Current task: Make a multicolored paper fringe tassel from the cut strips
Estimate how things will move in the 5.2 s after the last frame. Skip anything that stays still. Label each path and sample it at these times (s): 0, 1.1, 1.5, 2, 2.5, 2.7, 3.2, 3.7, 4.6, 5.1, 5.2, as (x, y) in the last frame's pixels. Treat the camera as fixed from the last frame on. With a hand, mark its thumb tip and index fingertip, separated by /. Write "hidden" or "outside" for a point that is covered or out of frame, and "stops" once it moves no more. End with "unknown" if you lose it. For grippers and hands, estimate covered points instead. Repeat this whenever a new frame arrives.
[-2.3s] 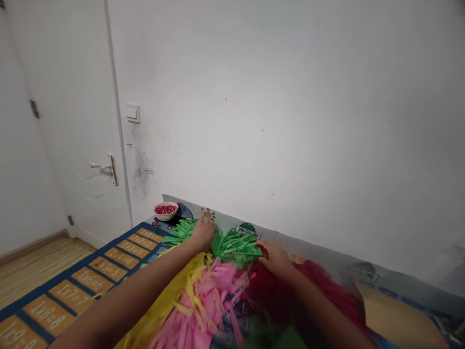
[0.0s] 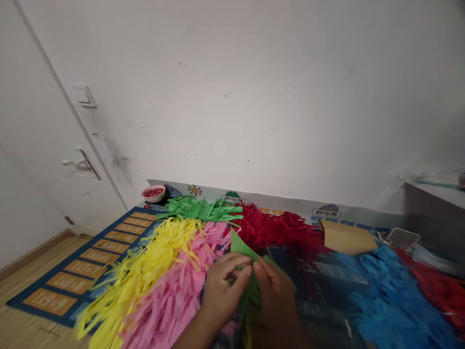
green fringed paper sheet: (247, 258) (245, 282) (249, 280) (251, 279) (248, 282) (250, 281) (248, 278) (255, 269) (238, 246) (208, 191) (209, 201)
left hand: (251, 266)/(256, 264) (242, 263)/(239, 262) (242, 266)/(247, 266) (248, 271)/(252, 269) (243, 267)/(245, 273) (247, 269)/(245, 270) (239, 254)/(238, 257) (245, 244)/(250, 249) (216, 227)/(216, 231) (197, 187)/(200, 184) (208, 208)/(213, 203)
right hand: (253, 264)/(244, 257) (247, 264)/(244, 274) (249, 265)/(249, 276) (252, 263)/(253, 274) (254, 267)/(256, 276) (253, 267)/(256, 278) (257, 264)/(254, 254) (261, 241)/(258, 244) (272, 238)/(267, 239) (283, 259)/(282, 256) (291, 268)/(291, 269)

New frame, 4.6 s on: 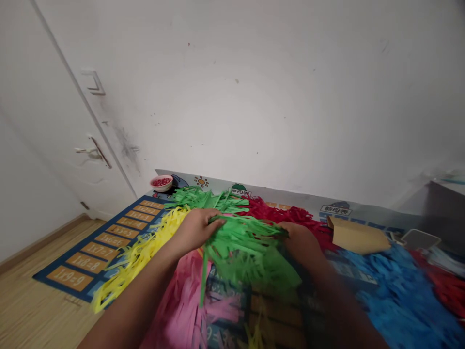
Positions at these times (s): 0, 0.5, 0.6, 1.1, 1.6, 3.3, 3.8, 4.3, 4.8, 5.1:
green fringed paper sheet: (243, 238) (214, 182) (214, 193) (209, 195) stops
green fringed paper sheet: (275, 271) (275, 271) (275, 271) (278, 256) (281, 256) (243, 244) (303, 292) (285, 280) (284, 278) (285, 276)
left hand: (223, 218)/(223, 222) (205, 177)/(207, 174) (215, 199)/(219, 195) (293, 282)/(291, 277) (286, 278)/(288, 279) (229, 261)/(248, 245) (279, 300)/(287, 292) (270, 276)/(268, 279) (271, 268)/(267, 270) (271, 268)/(267, 266)
right hand: (279, 232)/(273, 232) (288, 253)/(287, 250) (297, 263)/(296, 263) (301, 273)/(302, 282) (298, 271)/(299, 282) (250, 246)/(252, 234) (336, 321)/(344, 295) (297, 281)/(295, 286) (296, 280)/(298, 286) (303, 279)/(305, 284)

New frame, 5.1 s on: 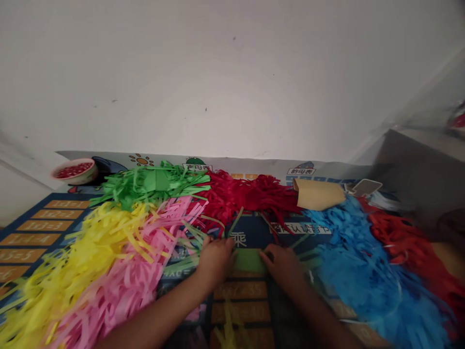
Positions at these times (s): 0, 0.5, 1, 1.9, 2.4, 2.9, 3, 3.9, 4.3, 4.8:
green fringed paper sheet: (247, 260) (251, 260) (249, 255) (254, 253) (243, 251) (246, 251) (246, 252) (243, 250) (246, 250) (248, 244)
left hand: (235, 250)/(231, 248) (240, 277)/(237, 268) (237, 265)/(236, 262) (233, 253)/(237, 251) (236, 254)/(236, 257) (232, 250)/(230, 254) (231, 249)/(230, 253) (236, 251)/(238, 257) (236, 250)/(233, 253) (237, 245)/(243, 255)
right hand: (267, 251)/(269, 256) (270, 279)/(259, 264) (262, 257)/(263, 259) (265, 248)/(265, 245) (250, 258)/(250, 255) (261, 249)/(262, 252) (261, 247)/(262, 251) (250, 253)/(251, 252) (256, 248)/(259, 249) (251, 249)/(254, 255)

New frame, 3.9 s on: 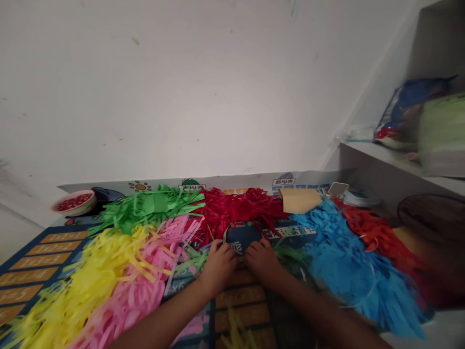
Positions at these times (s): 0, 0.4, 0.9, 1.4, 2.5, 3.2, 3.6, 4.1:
green fringed paper sheet: (240, 259) (244, 259) (245, 251) (235, 315) (206, 292) (235, 300) (235, 304) (232, 311)
left hand: (234, 260)/(237, 267) (234, 259)/(232, 263) (235, 253)/(241, 263) (224, 303)/(232, 296) (210, 270)/(211, 267) (228, 286)/(234, 287) (232, 290)/(236, 292) (234, 294)/(237, 291)
right hand: (248, 261)/(248, 260) (253, 256)/(256, 256) (248, 256)/(251, 261) (237, 313)/(238, 311) (293, 239)/(287, 239) (239, 284)/(241, 282) (241, 288)/(244, 287) (242, 292)/(242, 288)

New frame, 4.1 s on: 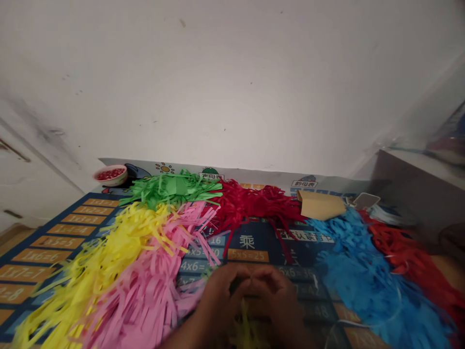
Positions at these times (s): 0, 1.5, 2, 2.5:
green fringed paper sheet: (243, 296) (253, 300) (252, 301) (250, 302)
white string: (389, 316) hidden (379, 309) (400, 251)
left hand: (246, 281)/(248, 279) (261, 297)/(258, 290) unknown
right hand: (254, 281)/(254, 278) (260, 287)/(260, 291) (394, 247)/(391, 247) (391, 257)/(377, 260)

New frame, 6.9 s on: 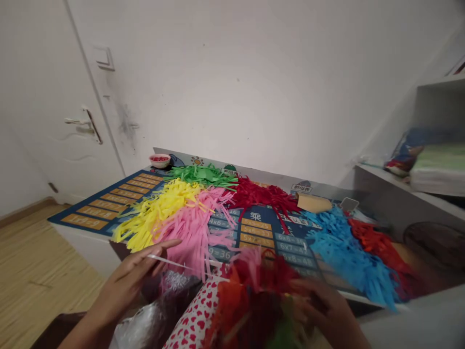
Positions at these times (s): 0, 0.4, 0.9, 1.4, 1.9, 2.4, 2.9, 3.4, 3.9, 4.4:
green fringed paper sheet: (289, 325) (270, 327) (276, 324) (284, 338) outside (319, 344) (296, 347) (292, 332) (281, 332) (305, 326)
multicolored paper tassel garland: (254, 301) (234, 303) (250, 297) (258, 313) (271, 310) (282, 312) (272, 320) (269, 302) (257, 311) (268, 312)
white string: (178, 265) (198, 283) (316, 305) (285, 297) (252, 288) (265, 270) (264, 287) (262, 304) (244, 289) hidden
left hand: (164, 247)/(172, 242) (209, 276)/(221, 266) (266, 299)/(266, 304) (250, 268)/(257, 264) (244, 264)/(237, 276) (255, 253)/(248, 263) (264, 302)/(269, 311) (267, 300)/(255, 313) (240, 279)/(236, 277) (268, 267)/(263, 277)
right hand: (292, 288)/(288, 283) (268, 288)/(271, 301) (347, 303)/(342, 308) (287, 316)/(290, 325) (317, 326)/(317, 340) (324, 313)/(323, 326) (309, 314)/(309, 326) (303, 299)/(301, 309) (294, 306)/(292, 315) (306, 281)/(308, 303)

